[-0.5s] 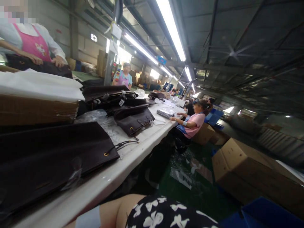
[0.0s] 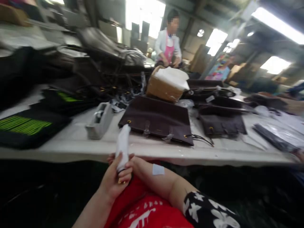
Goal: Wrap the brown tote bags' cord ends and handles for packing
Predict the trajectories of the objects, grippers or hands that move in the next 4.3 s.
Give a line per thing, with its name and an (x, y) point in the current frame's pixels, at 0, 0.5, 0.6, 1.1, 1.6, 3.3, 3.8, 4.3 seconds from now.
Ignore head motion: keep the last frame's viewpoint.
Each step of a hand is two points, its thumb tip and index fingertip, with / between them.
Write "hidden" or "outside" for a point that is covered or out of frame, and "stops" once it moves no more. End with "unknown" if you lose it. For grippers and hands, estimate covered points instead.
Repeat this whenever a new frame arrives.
dark brown tote bag with drawstring cords: (158, 119) (158, 119) (158, 119) (158, 119) (158, 119) (165, 116) (155, 112) (157, 119)
rolled white foam cord wrap: (123, 149) (120, 148) (121, 149) (123, 146) (123, 149) (163, 129) hidden hidden
left hand: (124, 154)/(134, 156) (125, 159)/(125, 163) (125, 162)/(120, 163) (122, 165)/(115, 154) (126, 166)/(121, 163) (149, 110)/(146, 109) (164, 119)/(162, 114) (149, 123)/(148, 119)

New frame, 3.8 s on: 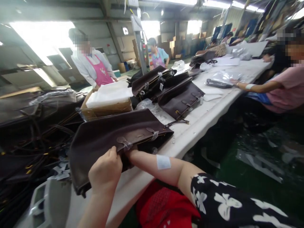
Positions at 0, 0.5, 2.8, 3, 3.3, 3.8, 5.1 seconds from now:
dark brown tote bag with drawstring cords: (116, 141) (126, 142) (122, 148) (121, 147) (121, 148) (123, 143) (119, 149)
left hand: (116, 155)/(114, 147) (107, 167)/(107, 161) (131, 163)/(123, 151) (140, 160)/(133, 146) (147, 156)/(140, 145) (142, 154)/(137, 145) (160, 169)/(159, 179)

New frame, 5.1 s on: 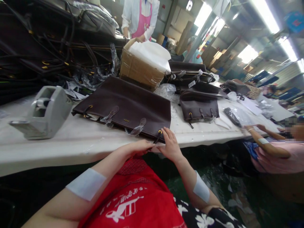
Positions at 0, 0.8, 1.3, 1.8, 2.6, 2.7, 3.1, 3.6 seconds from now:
dark brown tote bag with drawstring cords: (127, 108) (122, 104) (124, 104) (122, 106) (123, 108) (122, 108) (124, 108) (128, 106)
left hand: (157, 146)/(150, 152) (137, 145)/(137, 154) (128, 153)/(128, 162) (125, 155)/(128, 163) (132, 159)/(127, 170) (131, 160)/(127, 172) (142, 151)/(141, 151) (144, 143)/(141, 152)
right hand: (159, 146)/(161, 130) (145, 139)/(144, 126) unknown

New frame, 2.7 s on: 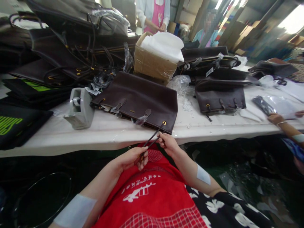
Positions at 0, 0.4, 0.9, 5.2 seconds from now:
dark brown tote bag with drawstring cords: (138, 102) (141, 101) (148, 98) (135, 92)
left hand: (148, 148)/(145, 157) (157, 141)/(156, 141) (159, 133)/(157, 142) (127, 123)/(127, 113)
right hand: (159, 132)/(158, 137) (168, 135)/(167, 124) (163, 133)/(164, 119) (178, 50)/(176, 51)

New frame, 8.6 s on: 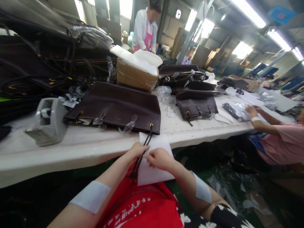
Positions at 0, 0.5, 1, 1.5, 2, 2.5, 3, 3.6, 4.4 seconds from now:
white foam sheet: (156, 160) (146, 156) (148, 156) (146, 160) (139, 160) (141, 155) (148, 154) (144, 151) (141, 156)
left hand: (151, 147)/(150, 145) (139, 139)/(140, 137) (136, 134)/(140, 142) (140, 142)/(140, 142) (136, 142)/(138, 141) (139, 141)/(138, 140) (140, 141)/(140, 140) (137, 138)/(136, 138) (142, 136)/(140, 139)
right hand: (145, 156)/(148, 162) (151, 128)/(143, 120) (150, 128)/(143, 119) (144, 142)/(137, 137) (151, 151)/(146, 151) (149, 160)/(143, 153) (144, 164)/(146, 166) (140, 169)/(147, 171) (151, 135)/(153, 142)

